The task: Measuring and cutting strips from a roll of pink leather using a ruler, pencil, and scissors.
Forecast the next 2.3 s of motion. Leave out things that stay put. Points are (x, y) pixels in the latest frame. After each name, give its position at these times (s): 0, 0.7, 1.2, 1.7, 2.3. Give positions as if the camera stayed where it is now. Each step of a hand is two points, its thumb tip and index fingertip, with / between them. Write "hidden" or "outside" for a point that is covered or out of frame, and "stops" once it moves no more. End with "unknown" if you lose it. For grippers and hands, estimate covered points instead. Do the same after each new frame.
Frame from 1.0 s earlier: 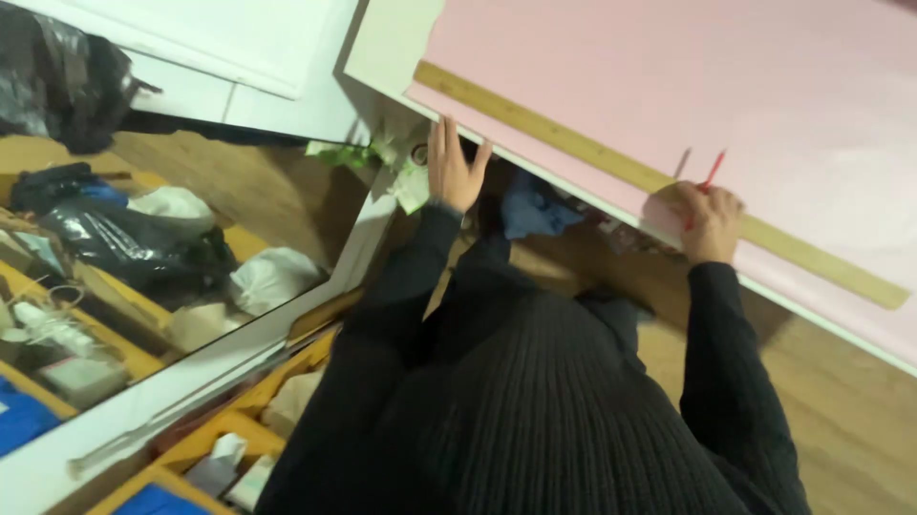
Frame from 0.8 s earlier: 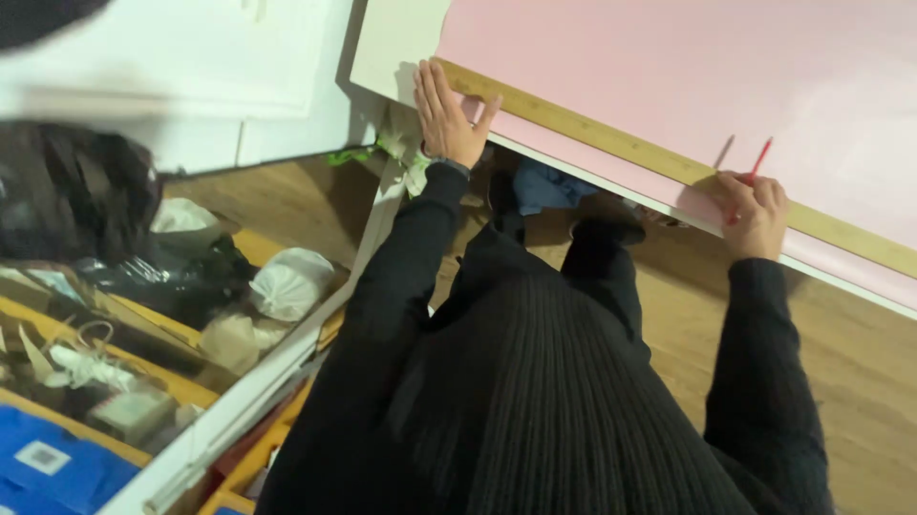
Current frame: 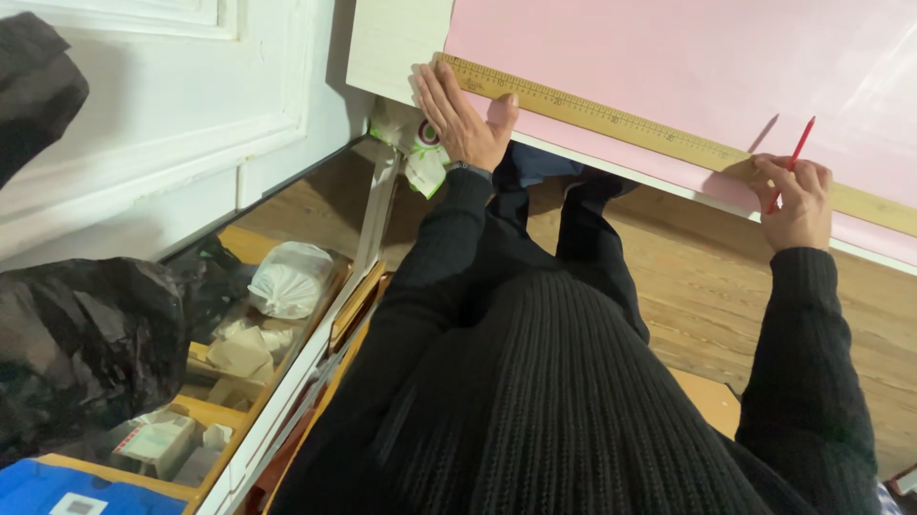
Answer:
red pencil: (792, 162) (797, 162) (872, 137) (735, 142) (735, 142)
right hand: (764, 189)/(760, 172) (768, 189)/(765, 169) (898, 161)/(878, 131) (716, 129)/(718, 126) (705, 131)/(708, 129)

